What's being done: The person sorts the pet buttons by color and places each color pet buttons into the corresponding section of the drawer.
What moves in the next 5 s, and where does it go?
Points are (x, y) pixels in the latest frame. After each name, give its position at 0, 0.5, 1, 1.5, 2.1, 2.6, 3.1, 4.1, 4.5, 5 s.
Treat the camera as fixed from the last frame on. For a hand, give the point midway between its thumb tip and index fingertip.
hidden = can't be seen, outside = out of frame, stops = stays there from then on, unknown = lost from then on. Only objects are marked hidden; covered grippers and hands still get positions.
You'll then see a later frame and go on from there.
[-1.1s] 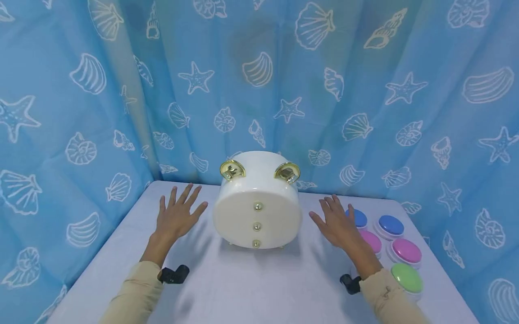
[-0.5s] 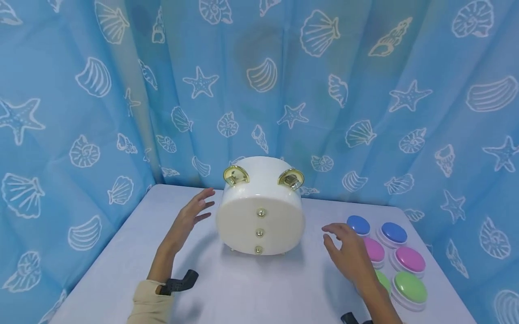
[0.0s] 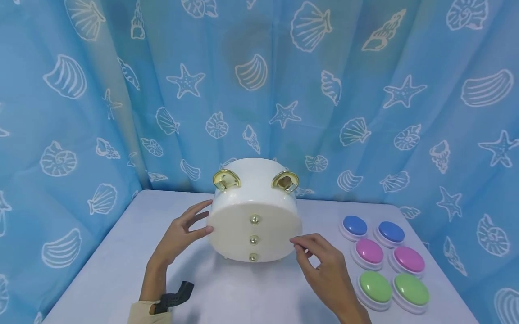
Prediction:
white arched top drawer with gold knob: (255, 217) (255, 217) (255, 216) (255, 216) (254, 221) (256, 224) (255, 227) (255, 235) (254, 238) (255, 240)
right hand: (296, 241) (264, 224) (256, 221) (255, 223) (255, 231) (257, 233) (256, 238) (256, 246) (256, 252) (256, 258)

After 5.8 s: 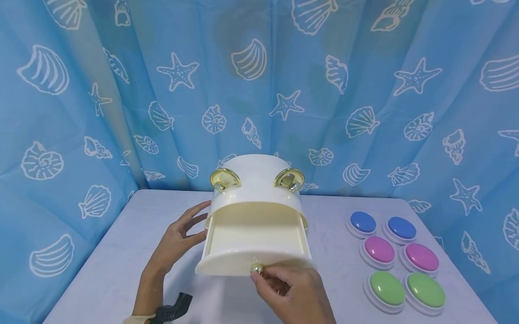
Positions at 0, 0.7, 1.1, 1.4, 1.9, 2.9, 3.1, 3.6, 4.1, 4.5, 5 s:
green pet button: (386, 290) (386, 290) (386, 290) (386, 290) (387, 289) (361, 245) (345, 236) (273, 227) (240, 228) (237, 239) (238, 239)
right hand: (257, 274) (273, 285) (336, 261) (366, 267) (386, 283) (363, 242) (346, 232) (277, 224) (244, 223) (254, 223) (309, 233)

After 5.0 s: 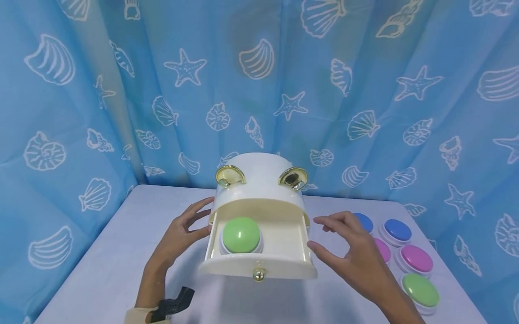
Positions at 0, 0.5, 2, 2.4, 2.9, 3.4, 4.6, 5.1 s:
green pet button: (420, 292) (420, 292) (422, 290) (422, 291) (420, 286) (411, 278) (369, 250) (345, 238)
right hand: (313, 231) (354, 252) (420, 288) (421, 292) (420, 285) (412, 275) (370, 246) (347, 236)

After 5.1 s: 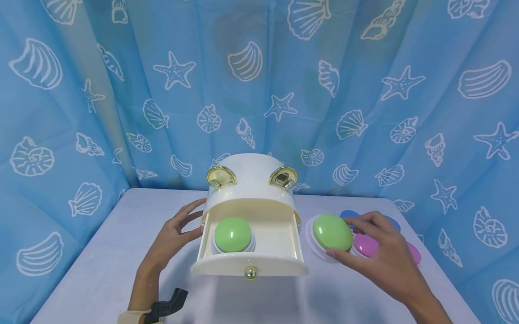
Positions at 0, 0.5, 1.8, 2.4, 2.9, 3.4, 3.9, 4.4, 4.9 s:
white arched top drawer with gold knob: (251, 252) (251, 252) (251, 252) (251, 252) (251, 252) (251, 252) (249, 254) (252, 247) (252, 241)
green pet button: (331, 235) (307, 230) (272, 234) (273, 231) (274, 233) (279, 222) stops
right hand: (336, 233) (312, 229) (298, 226) (296, 227) (295, 226) (287, 260) (254, 275) (259, 262) (259, 256)

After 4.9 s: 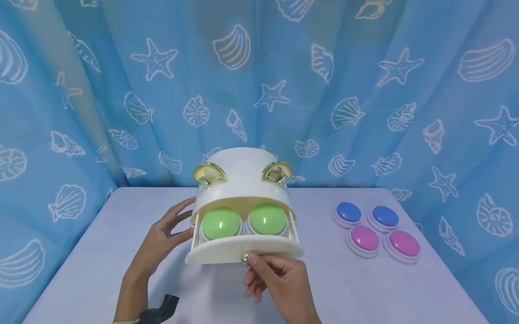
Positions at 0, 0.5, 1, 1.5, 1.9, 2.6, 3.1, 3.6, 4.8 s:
white arched top drawer with gold knob: (245, 242) (244, 234) (244, 227) (244, 218) stops
white rectangular middle drawer with gold knob: hidden hidden (238, 243) (238, 243) (238, 243) (242, 239) (243, 240) (243, 243) (245, 258)
right hand: (252, 258) (250, 249) (251, 238) (251, 228) (250, 221) (249, 241) (247, 241) (247, 249) (251, 280)

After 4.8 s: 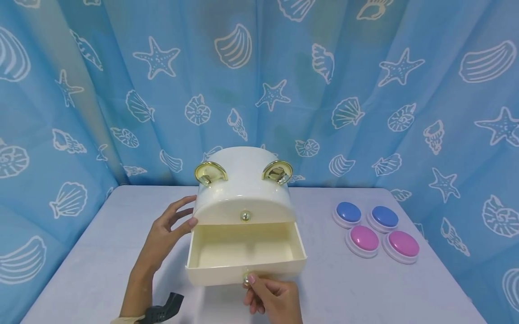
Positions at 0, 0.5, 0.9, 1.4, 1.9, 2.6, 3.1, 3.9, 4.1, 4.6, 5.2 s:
white rectangular middle drawer with gold knob: (246, 257) (246, 261) (246, 264) stops
pink pet button: (363, 239) (363, 239) (363, 239) (363, 239) (363, 239) (364, 240) (363, 239) (362, 241) (362, 242) (362, 245) (352, 242)
right hand: (252, 278) (251, 287) (250, 290) (248, 298) (267, 310) (362, 235) (367, 241) (365, 242) (364, 243) (365, 246) (354, 242)

